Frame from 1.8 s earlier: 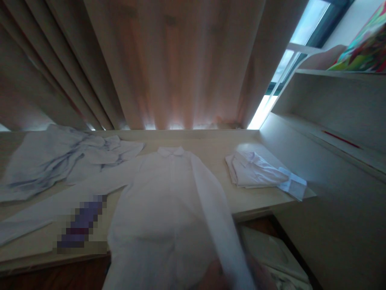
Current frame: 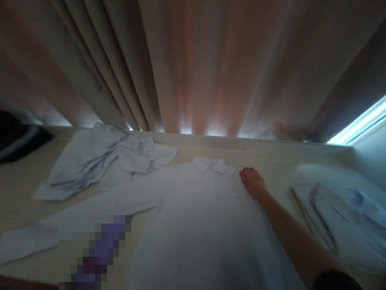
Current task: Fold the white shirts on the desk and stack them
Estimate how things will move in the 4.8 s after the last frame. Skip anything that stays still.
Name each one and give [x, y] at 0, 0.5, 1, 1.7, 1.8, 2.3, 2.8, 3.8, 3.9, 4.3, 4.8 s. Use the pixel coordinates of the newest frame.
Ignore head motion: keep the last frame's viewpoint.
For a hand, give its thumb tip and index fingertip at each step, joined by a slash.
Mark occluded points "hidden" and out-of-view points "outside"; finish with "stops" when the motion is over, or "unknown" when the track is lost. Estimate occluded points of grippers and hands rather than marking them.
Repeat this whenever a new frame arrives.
white long-sleeved collared shirt: [206, 230] [202, 229] [195, 243] stops
right hand: [240, 172]/[241, 173] [235, 185]/[238, 178] [208, 199]/[208, 187] [205, 215]/[204, 208] stops

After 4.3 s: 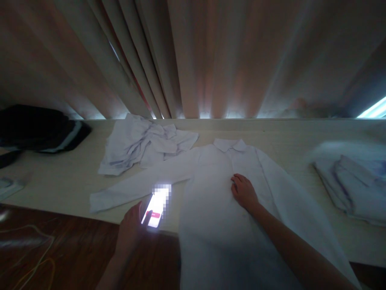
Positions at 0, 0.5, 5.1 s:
white long-sleeved collared shirt: [226, 206] [226, 206] [245, 240]
left hand: [149, 212]/[146, 204] [146, 209]/[143, 202] outside
right hand: [233, 185]/[231, 180] [234, 185]/[231, 180] outside

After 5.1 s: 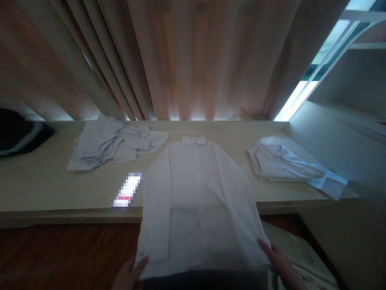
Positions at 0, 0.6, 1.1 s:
left hand: [146, 256]/[148, 259] [140, 254]/[136, 256] [150, 265]/[149, 276]
right hand: [261, 239]/[257, 243] [250, 263]/[246, 262] [246, 263]/[242, 267]

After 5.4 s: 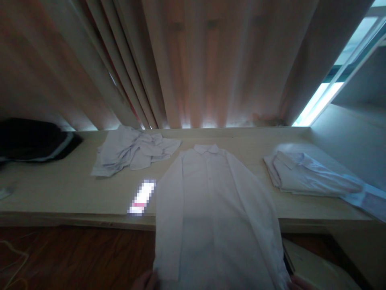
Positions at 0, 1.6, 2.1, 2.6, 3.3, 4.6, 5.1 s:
white long-sleeved collared shirt: hidden hidden [209, 211] [210, 212] [208, 200] [210, 203] [208, 203]

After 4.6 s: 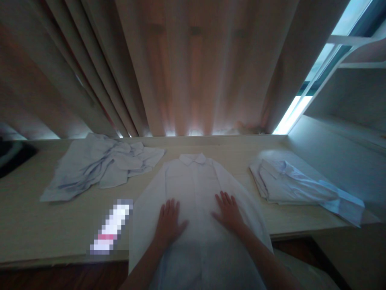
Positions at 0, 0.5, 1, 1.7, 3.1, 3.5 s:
left hand: [185, 220]/[177, 202] [220, 254]/[221, 231] [210, 247]/[213, 228] [180, 229]/[175, 212] [186, 213]/[184, 201] [188, 214]/[184, 200]
right hand: [212, 213]/[216, 196] [213, 210]/[216, 196] [214, 212]/[217, 197] [213, 232]/[212, 212] [199, 211]/[199, 199] [199, 211]/[198, 199]

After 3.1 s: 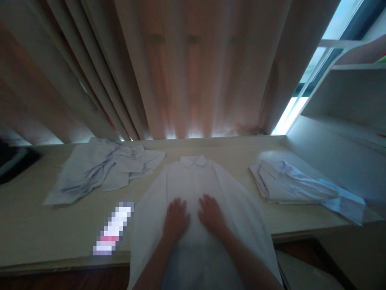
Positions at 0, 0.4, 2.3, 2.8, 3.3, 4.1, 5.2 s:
white long-sleeved collared shirt: [196, 226] [195, 226] [197, 229] [198, 230] [196, 233] [194, 229] [195, 217]
left hand: [187, 214]/[185, 202] [189, 215]/[185, 202] [191, 215]/[189, 220] [193, 215]/[192, 223] [182, 221]/[179, 228] [179, 212]/[178, 215] [170, 211]/[174, 201]
right hand: [200, 212]/[200, 200] [200, 212]/[198, 200] [200, 208]/[202, 211] [199, 209]/[201, 211] [198, 211]/[200, 213] [201, 209]/[203, 211] [218, 202]/[215, 195]

